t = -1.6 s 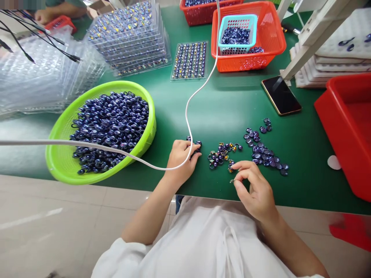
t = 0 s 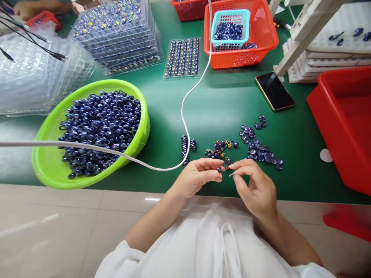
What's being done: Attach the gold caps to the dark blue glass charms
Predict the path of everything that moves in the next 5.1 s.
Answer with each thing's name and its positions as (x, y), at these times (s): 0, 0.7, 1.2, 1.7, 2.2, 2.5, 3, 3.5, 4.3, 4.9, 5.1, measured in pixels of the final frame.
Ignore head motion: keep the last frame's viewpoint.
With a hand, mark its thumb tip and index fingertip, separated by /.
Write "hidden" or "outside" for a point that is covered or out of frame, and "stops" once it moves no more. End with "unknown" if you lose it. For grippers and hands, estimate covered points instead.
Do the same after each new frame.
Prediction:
dark blue ring charm with gold fitting: (231, 175) (226, 175) (226, 176) (225, 174) (221, 175) (222, 178) (226, 174) (223, 178) (223, 181) (225, 178) (225, 178)
dark blue oval shell: (219, 169) (224, 174) (225, 176) (224, 173) (220, 171) (221, 171) (223, 172) stops
left hand: (221, 175)/(221, 164) (228, 181)/(227, 171) (227, 179)/(231, 174) (226, 179)/(227, 172) (223, 172)/(221, 169) (225, 173)/(224, 171) (226, 177)/(229, 171) (226, 175)/(225, 173) (225, 173)/(224, 169) (226, 176)/(227, 171) (225, 176)/(227, 171)
right hand: (236, 176)/(235, 178) (228, 173)/(229, 176) (228, 175)/(230, 178) (225, 173)/(231, 177) (233, 176)/(231, 174) (228, 179)/(225, 178) (229, 173)/(232, 176) (232, 175)/(228, 174) (231, 184)/(223, 183) (232, 179)/(226, 174) (232, 179)/(226, 173)

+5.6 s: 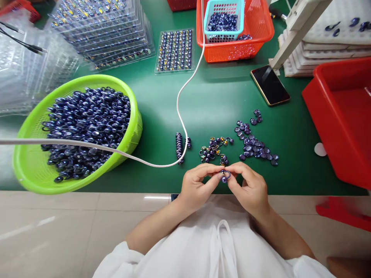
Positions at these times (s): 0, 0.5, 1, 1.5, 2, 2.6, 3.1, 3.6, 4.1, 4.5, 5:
dark blue ring charm with gold fitting: (225, 177) (227, 178) (230, 179) (224, 171) (222, 169) (221, 171) (219, 172) (219, 172) (224, 172) (226, 175) (224, 180)
dark blue oval shell: (223, 171) (225, 174) (228, 173) (223, 166) (222, 164) (220, 166) (220, 166) (220, 167) (222, 168) (223, 171) (221, 175)
dark blue oval cap: hidden hidden hidden (252, 154) (248, 157) (227, 167) (223, 169) (221, 168) (223, 168) (223, 171) (221, 175)
left hand: (223, 175)/(225, 170) (224, 177)/(229, 173) (226, 176)/(229, 174) (222, 169)/(224, 166) (222, 167)/(223, 163) (222, 168)/(221, 164) (220, 169)/(219, 163) (217, 170)/(222, 163) (219, 173)/(227, 165) (221, 175)/(227, 170) (218, 178)/(226, 175)
right hand: (228, 174)/(225, 173) (229, 174)/(226, 173) (248, 166)/(244, 165) (254, 155)/(252, 153) (251, 162)/(248, 160) (231, 169)/(227, 165) (224, 173)/(223, 168) (222, 172)/(223, 168) (225, 170)/(223, 166) (225, 172)/(222, 168) (222, 176)/(220, 172)

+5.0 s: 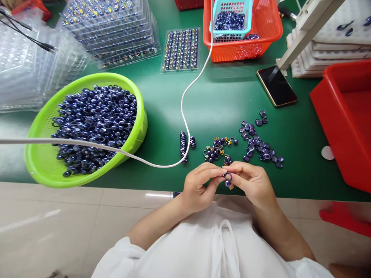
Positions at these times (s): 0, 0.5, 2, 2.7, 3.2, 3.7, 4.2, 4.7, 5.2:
dark blue ring charm with gold fitting: (228, 180) (227, 173) (216, 181) (193, 180) (182, 178) hidden hidden hidden hidden
dark blue oval shell: (225, 175) hidden hidden (195, 174) (183, 171) hidden hidden hidden hidden
dark blue oval cap: (225, 175) hidden hidden (195, 174) (183, 171) hidden hidden hidden hidden
dark blue ring charm with gold fitting: (227, 160) (227, 160) (227, 160) (227, 160) (227, 160) (228, 162) (230, 162) (234, 169) (230, 166)
left hand: (222, 178)/(231, 175) (229, 178)/(230, 170) (224, 193)/(224, 174) (192, 173)/(191, 165) (181, 171)/(179, 164) unknown
right hand: (227, 176)/(224, 172) (233, 173)/(228, 168) (221, 186)/(213, 181) (216, 180)/(208, 175) (233, 170)/(227, 166) (229, 165)/(227, 157) (234, 164)/(230, 160) (239, 165)/(235, 162) (237, 169)/(233, 158)

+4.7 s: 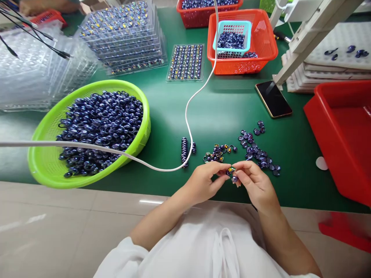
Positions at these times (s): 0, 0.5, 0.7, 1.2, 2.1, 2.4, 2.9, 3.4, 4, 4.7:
dark blue ring charm with gold fitting: (233, 175) (229, 173) (232, 173) (238, 176) (229, 186) (229, 184) (229, 186) (228, 185) (219, 187) (227, 178)
dark blue oval shell: hidden hidden hidden (194, 151) (194, 151) (194, 151) (194, 151) (206, 159) (223, 170) (226, 176)
left hand: (227, 176)/(232, 167) (224, 173)/(230, 167) (227, 173)/(230, 171) (229, 175)/(233, 163) (233, 188)/(231, 184) (227, 186)/(230, 183) (205, 167)/(210, 160) (192, 157)/(193, 158) (224, 169)/(225, 167) (226, 181)/(230, 174)
right hand: (238, 172)/(234, 169) (235, 176)/(232, 165) (237, 176)/(232, 172) (245, 180)/(243, 177) (235, 188)/(232, 187) (235, 185)/(232, 183) (234, 185)/(234, 189) (233, 184)/(233, 188) (226, 189)/(224, 191) (231, 177)/(233, 183)

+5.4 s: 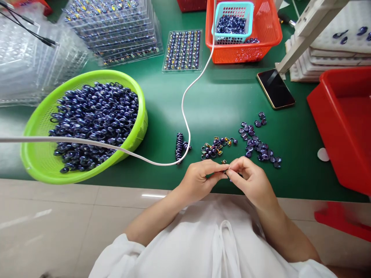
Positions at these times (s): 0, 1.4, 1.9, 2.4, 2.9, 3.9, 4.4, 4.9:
dark blue ring charm with gold fitting: (225, 173) (224, 173) (227, 175) (223, 176) (227, 177) (229, 174) (230, 175) (233, 178)
dark blue oval shell: (224, 172) (224, 169) (224, 170) (225, 171) (228, 171) (228, 169) (228, 170) (233, 174)
right hand: (228, 170)/(232, 173) (231, 174)/(226, 173) (229, 171)/(231, 173) (231, 182)/(221, 184) (235, 177)/(230, 174) (234, 172)/(229, 170) (234, 173)/(229, 171) (241, 172)/(236, 171)

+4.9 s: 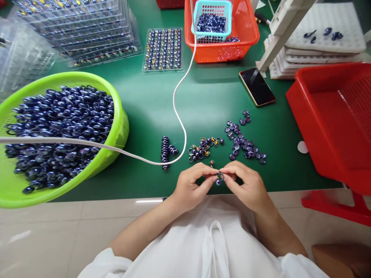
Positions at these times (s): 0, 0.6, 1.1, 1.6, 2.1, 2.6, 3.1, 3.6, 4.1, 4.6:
dark blue ring charm with gold fitting: (219, 179) (213, 170) (212, 170) (211, 171) (207, 169) (205, 170) (208, 172) (215, 174) (216, 176) (213, 177)
dark blue oval shell: (219, 175) (212, 165) (211, 165) (210, 167) (208, 165) (207, 166) (210, 167) (212, 169) (212, 173) (208, 172)
dark blue oval cap: hidden (242, 158) (241, 159) (237, 157) (216, 163) (216, 170) (212, 168) (213, 169) (213, 173) (208, 172)
left hand: (215, 177)/(219, 174) (211, 168)/(211, 166) (210, 168)/(211, 165) (212, 169)/(212, 166) (208, 168)/(208, 164) (207, 168)/(207, 163) (209, 170)/(208, 164) (210, 175)/(212, 168) (211, 177)/(215, 171) (208, 177)/(212, 172)
right hand: (227, 172)/(222, 172) (248, 160)/(246, 159) (243, 160)/(241, 153) (238, 159)/(239, 158) (218, 169)/(217, 164) (217, 175)/(216, 173) (214, 174)/(214, 170) (215, 171)/(214, 167) (215, 173)/(215, 171) (211, 173)/(208, 167)

